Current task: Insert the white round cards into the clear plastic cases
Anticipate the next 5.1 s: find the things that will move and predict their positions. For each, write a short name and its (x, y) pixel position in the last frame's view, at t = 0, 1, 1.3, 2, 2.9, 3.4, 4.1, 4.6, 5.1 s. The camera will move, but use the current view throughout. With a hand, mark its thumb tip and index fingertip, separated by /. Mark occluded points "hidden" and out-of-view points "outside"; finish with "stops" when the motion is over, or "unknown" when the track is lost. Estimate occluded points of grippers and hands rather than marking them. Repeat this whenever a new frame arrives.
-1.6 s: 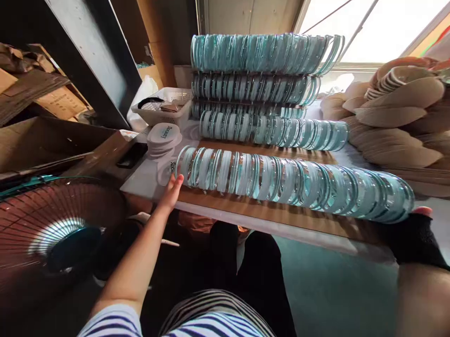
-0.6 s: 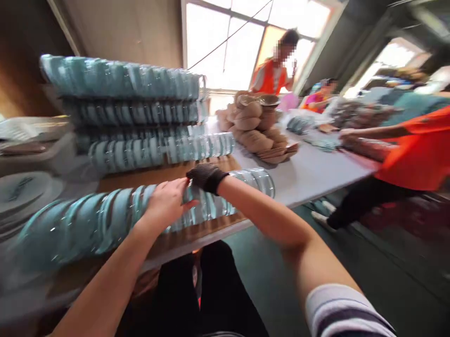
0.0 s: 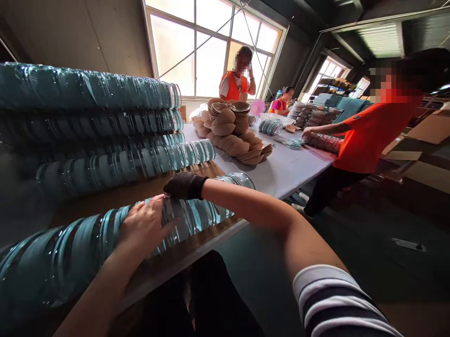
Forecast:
left hand: (173, 214)/(168, 197) (189, 207)/(184, 186) (196, 208)/(190, 190) (195, 208)/(190, 189) (215, 205)/(207, 185) (218, 203)/(209, 182) (233, 199)/(223, 178) (232, 199)/(223, 178) (246, 194)/(235, 174)
right hand: (170, 194)/(170, 196) (198, 188)/(194, 183) (188, 184)/(183, 186) (210, 239)/(203, 237) (217, 191)/(215, 191) (230, 218)/(224, 216) (229, 179)/(226, 180) (240, 220)/(235, 218) (229, 145)/(234, 158)

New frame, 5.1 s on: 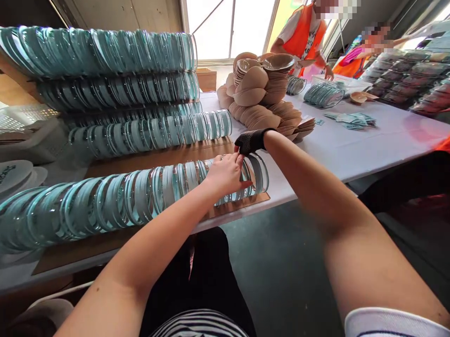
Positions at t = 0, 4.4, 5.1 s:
stack of white round cards: (8, 176) hidden (59, 235)
right hand: (241, 118)/(249, 136) (173, 213)/(173, 212) (74, 235)/(72, 221)

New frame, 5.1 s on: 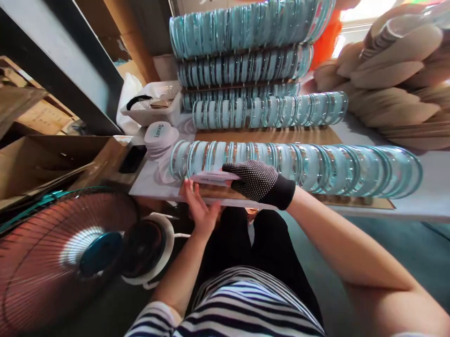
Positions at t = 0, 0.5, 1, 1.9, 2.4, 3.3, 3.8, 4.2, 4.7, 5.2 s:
stack of white round cards: (213, 178) (231, 184) (243, 198) (272, 237) (264, 220) (263, 228) (263, 204) (272, 219) (266, 213) (263, 197)
white round card: hidden hidden hidden hidden hidden hidden (228, 200) (158, 169) (166, 170) (166, 170)
left hand: (220, 200)/(189, 182) (235, 190)/(224, 174) (236, 209)/(233, 200) (260, 236)/(273, 214) unknown
right hand: (227, 180)/(220, 171) (240, 184)/(238, 175) (268, 191)/(255, 178) (293, 229)/(270, 222) (281, 218)/(268, 212) (281, 223)/(266, 219) (273, 208)/(270, 203) (280, 216)/(274, 211) (282, 217)/(268, 208) (300, 204)/(302, 185)

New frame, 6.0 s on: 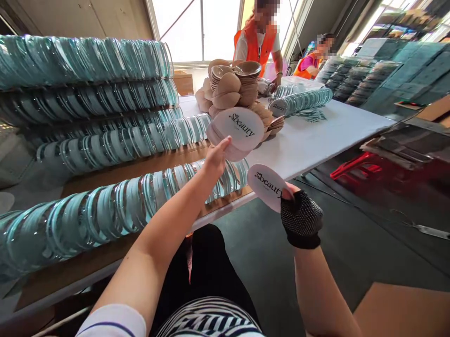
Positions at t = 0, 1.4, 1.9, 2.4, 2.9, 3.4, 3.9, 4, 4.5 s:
stack of white round cards: (236, 132) (229, 138) (228, 139) (208, 133) (212, 138) (211, 139) (212, 138) (210, 140) (189, 141)
white round card: hidden hidden (233, 132) (257, 177) (233, 185) hidden hidden hidden hidden
white round card: hidden hidden hidden hidden hidden hidden hidden (216, 134) (229, 207)
left hand: (229, 136)/(227, 130) (226, 142)/(223, 136) (228, 147)/(224, 142) (207, 141)/(200, 133) (207, 141)/(203, 133) (208, 142)/(201, 134) (211, 144)/(207, 138) (209, 149)/(206, 144) (184, 142)/(180, 136)
right hand: (284, 191)/(281, 185) (240, 178)/(240, 180) (252, 143)/(259, 126) (269, 178)/(275, 177) (240, 190)/(243, 184) (228, 180)/(229, 182) (242, 144)/(245, 133) (229, 144)/(238, 127) (240, 213)/(242, 203)

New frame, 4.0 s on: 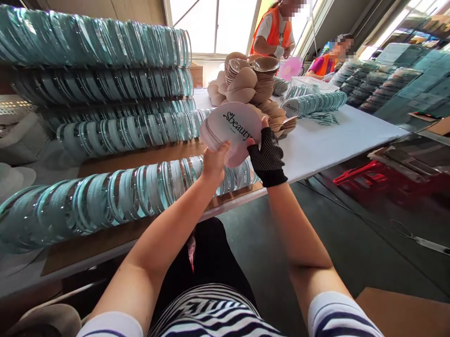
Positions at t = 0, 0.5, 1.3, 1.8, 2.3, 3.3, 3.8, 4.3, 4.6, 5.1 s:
stack of white round cards: (231, 132) (209, 131) (206, 133) (207, 132) (206, 132) (185, 131) (184, 132) (184, 133) stops
white round card: (237, 126) (244, 199) (225, 176) hidden hidden hidden hidden hidden hidden hidden
white round card: hidden hidden hidden hidden hidden (210, 191) (207, 176) hidden hidden hidden
left hand: (229, 140)/(226, 135) (204, 131)/(201, 125) (204, 135)/(198, 125) (206, 135)/(200, 125) (208, 135)/(204, 132) (182, 135)/(175, 127) unknown
right hand: (250, 137)/(259, 122) (256, 205)/(256, 196) (231, 175)/(232, 176) (227, 182)/(226, 184) (226, 156)/(229, 162) (216, 195)/(219, 186) (212, 180)/(213, 180) (203, 189)/(201, 184) (200, 176)/(193, 181) (208, 137)/(212, 122)

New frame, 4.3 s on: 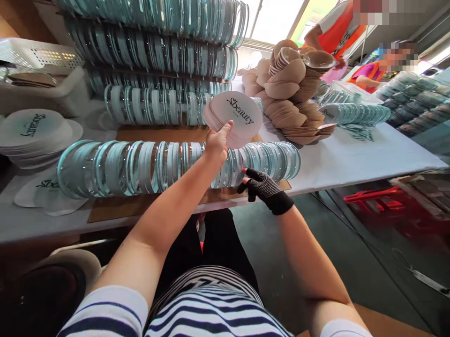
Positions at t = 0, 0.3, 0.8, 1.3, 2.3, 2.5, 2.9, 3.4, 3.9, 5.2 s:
stack of white round cards: (233, 118) (232, 119) (234, 116) (220, 113) (213, 115) (213, 114) (219, 117) (187, 106) (186, 110) (182, 111)
white round card: hidden hidden (240, 111) (261, 177) (219, 176) hidden hidden hidden hidden hidden
white round card: hidden hidden hidden hidden hidden hidden (226, 111) (245, 167) (204, 198) hidden
left hand: (230, 120)/(225, 112) (230, 121)/(227, 112) (236, 122)/(231, 118) (217, 116)/(212, 108) (210, 117)/(204, 108) (210, 118)/(206, 109) (217, 126)/(213, 122) (186, 112)/(179, 104) (180, 108)/(175, 103) (176, 111)/(174, 107)
right hand: (240, 179)/(235, 174) (243, 165)/(232, 169) (262, 127)/(268, 112) (265, 189)/(271, 177) (217, 179)/(216, 176) (216, 178)/(209, 175) (245, 135)/(252, 117) (257, 183)/(266, 164) (214, 199)/(212, 179) (199, 184)/(198, 186)

